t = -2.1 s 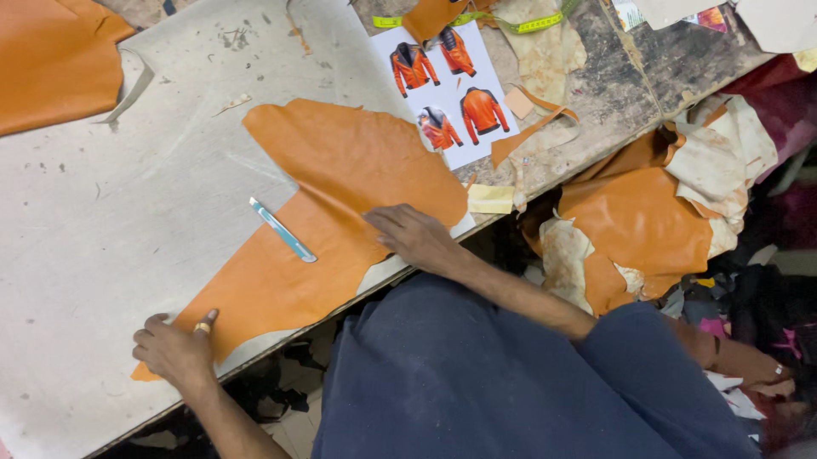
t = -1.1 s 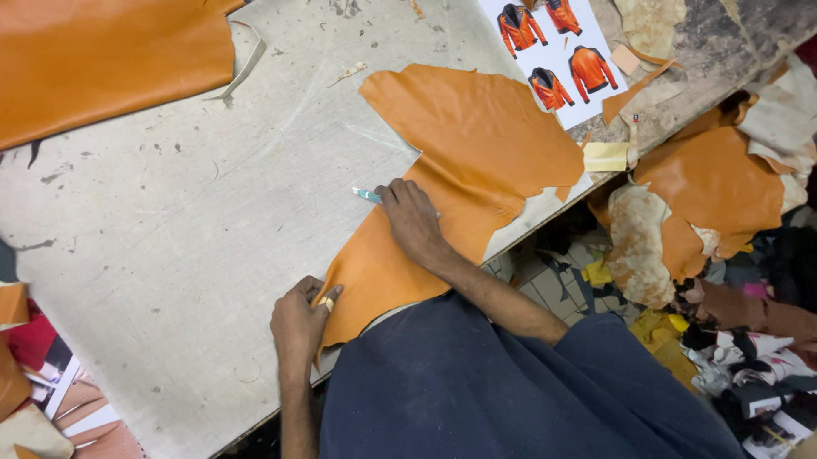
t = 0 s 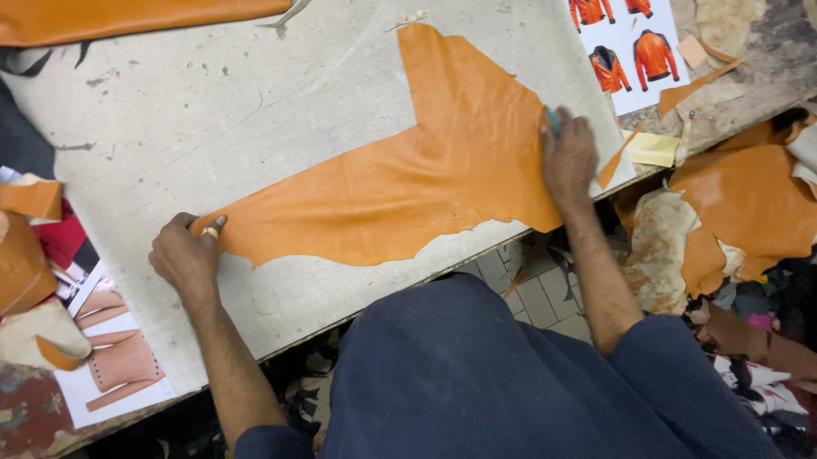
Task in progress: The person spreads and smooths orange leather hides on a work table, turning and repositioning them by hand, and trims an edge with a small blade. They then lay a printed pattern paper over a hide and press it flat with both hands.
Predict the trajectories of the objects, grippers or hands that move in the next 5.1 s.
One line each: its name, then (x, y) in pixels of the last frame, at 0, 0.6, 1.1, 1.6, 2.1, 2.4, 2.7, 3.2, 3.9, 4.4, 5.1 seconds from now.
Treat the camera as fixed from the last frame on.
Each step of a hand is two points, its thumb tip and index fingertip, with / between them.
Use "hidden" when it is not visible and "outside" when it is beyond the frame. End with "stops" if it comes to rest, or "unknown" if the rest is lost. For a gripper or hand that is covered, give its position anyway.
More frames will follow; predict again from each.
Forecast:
irregular orange leather hide: (428, 172) (426, 176) (421, 182) (422, 177) (419, 171) (416, 172) (418, 172) (423, 167) (424, 169) (422, 167) (409, 163)
teal utility knife: (553, 122) (615, 90) (615, 90) (605, 73) (629, 67) (467, 253) (483, 280) (479, 298) (465, 309) stops
left hand: (222, 220)/(200, 228) (201, 226)/(187, 232) (205, 231)/(194, 239) (205, 225)/(195, 236) (201, 219)/(193, 227) (200, 217)/(192, 226) (200, 217)/(191, 226) (201, 213)/(191, 223) (201, 213)/(192, 222) (202, 212)/(190, 222) (193, 222)/(186, 222)
right hand: (537, 130)/(558, 106) (308, 291)/(295, 215) (500, 144)/(522, 100) (591, 85)/(599, 60) (621, 73)/(621, 64) (474, 251)/(468, 239) (482, 282)/(481, 280) (480, 301)/(477, 296) (469, 311)/(467, 311) stops

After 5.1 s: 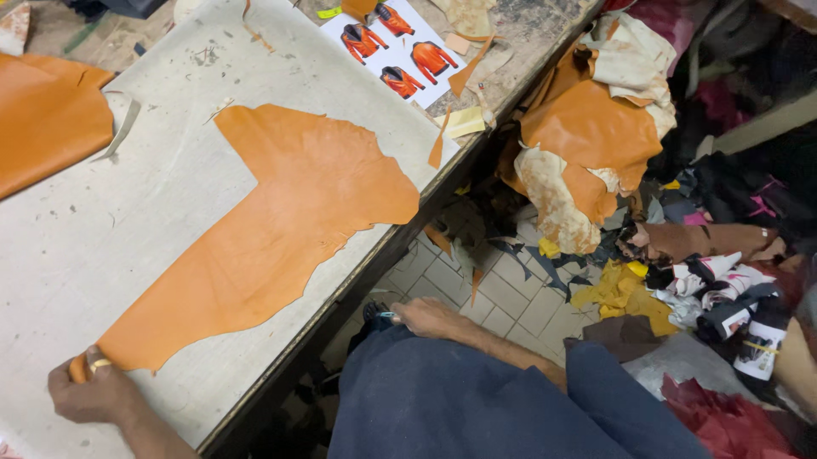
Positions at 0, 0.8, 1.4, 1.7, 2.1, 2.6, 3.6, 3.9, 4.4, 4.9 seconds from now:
teal utility knife: (388, 316) (389, 321) (392, 318) (392, 318) (388, 320) (387, 320) (380, 93) (380, 94) (414, 34) (407, 30)
left hand: (92, 354)/(84, 357) (92, 350)/(85, 356) (93, 340)/(86, 353) (93, 339)/(84, 353) (93, 339)/(84, 352) (91, 341)/(84, 354) (124, 344)/(55, 369) (315, 228)/(259, 221) (479, 138)/(472, 115) (500, 80)/(499, 73)
right hand: (396, 320)/(401, 318) (396, 324)/(401, 325) (402, 321)/(404, 317) (399, 321)/(406, 319) (396, 322)/(400, 318) (398, 324)/(400, 323) (345, 145)/(328, 111) (377, 133)/(355, 116) (457, 43)/(445, 36) outside

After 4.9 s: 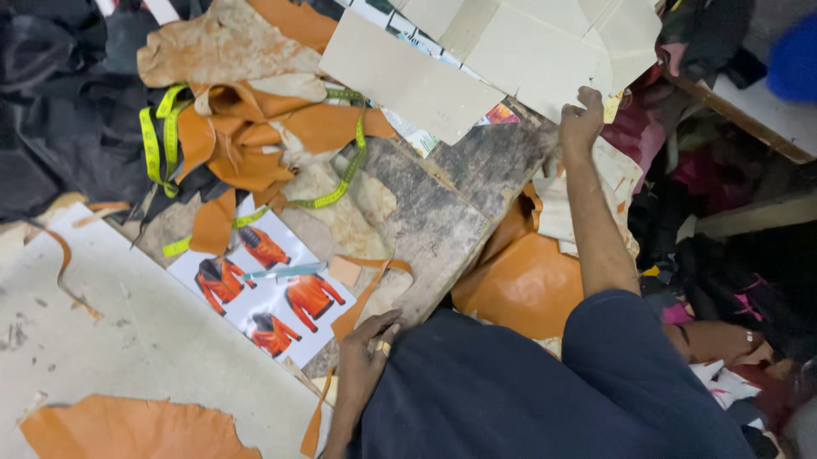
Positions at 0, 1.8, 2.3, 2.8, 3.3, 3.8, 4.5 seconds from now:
left hand: (394, 329)/(396, 312) (388, 310)/(389, 286) (389, 381)/(387, 358) outside outside outside outside

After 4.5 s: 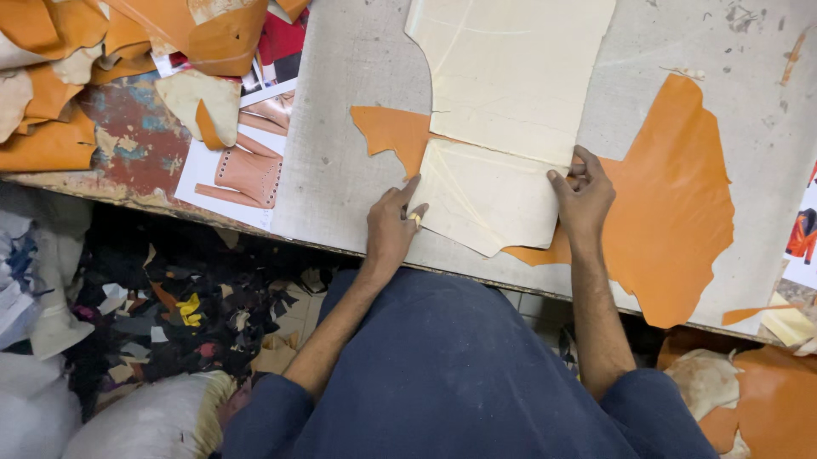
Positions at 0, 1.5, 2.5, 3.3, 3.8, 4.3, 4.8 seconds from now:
cardboard pattern, cream with pink printed reverse: (500, 108) (493, 124) (492, 118) (492, 111) (492, 108) stops
left hand: (427, 208)/(418, 178) (410, 202)/(403, 175) (408, 202)/(401, 176) (412, 201)/(405, 174) (413, 201)/(405, 173) (412, 196)/(405, 169) (409, 195)/(402, 169)
right hand: (552, 174)/(577, 148) (524, 238)/(535, 223) (519, 250)/(521, 229) (556, 172)/(571, 155) (548, 164)/(565, 145) (548, 162)/(566, 143) (574, 164)/(578, 148)

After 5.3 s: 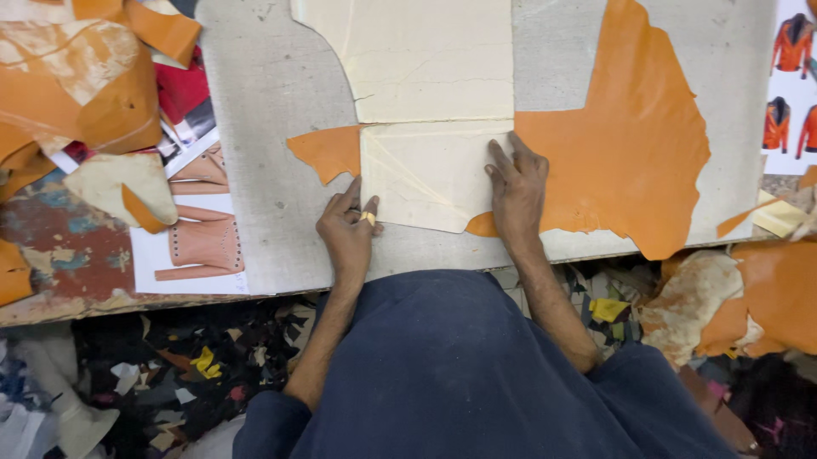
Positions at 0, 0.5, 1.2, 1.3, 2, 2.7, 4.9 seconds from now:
cardboard pattern, cream with pink printed reverse: (431, 89) (429, 89) (441, 110) (446, 114) (599, 242) stops
peach tailor's chalk: outside outside outside outside outside outside (534, 185)
left hand: (377, 203)/(361, 179) (378, 202)/(361, 179) (405, 192)/(408, 155) (429, 197)/(412, 152) (449, 200)/(415, 135) (437, 198)/(400, 118) unknown
right hand: (489, 170)/(491, 145) (489, 171)/(494, 146) (491, 173)/(493, 143) (490, 173)/(493, 143) (581, 211)/(587, 190) outside (543, 168)/(523, 171)

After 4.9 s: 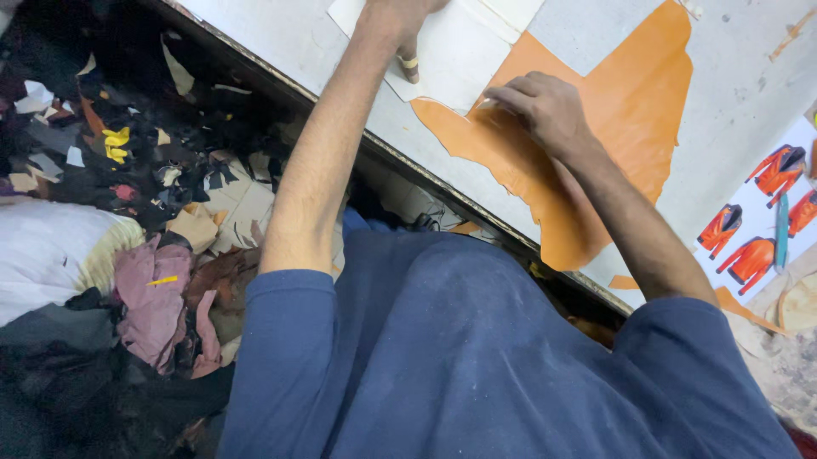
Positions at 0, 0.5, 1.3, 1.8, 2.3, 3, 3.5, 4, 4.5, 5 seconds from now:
cardboard pattern, cream with pink printed reverse: (466, 38) (466, 38) (466, 38) (466, 38) (466, 38) outside outside (703, 1) (772, 74) (714, 17)
peach tailor's chalk: (489, 102) (470, 110) (549, 37) (526, 32) outside (735, 209) stops
right hand: (508, 105)/(490, 90) (494, 106)/(473, 102) (548, 55)/(549, 29) (536, 54)/(529, 34) (545, 14)/outside (730, 216)/(770, 207) (639, 212)/(681, 191) (626, 57)/(587, 23) (616, 137)/(647, 110) (582, 156)/(623, 134)

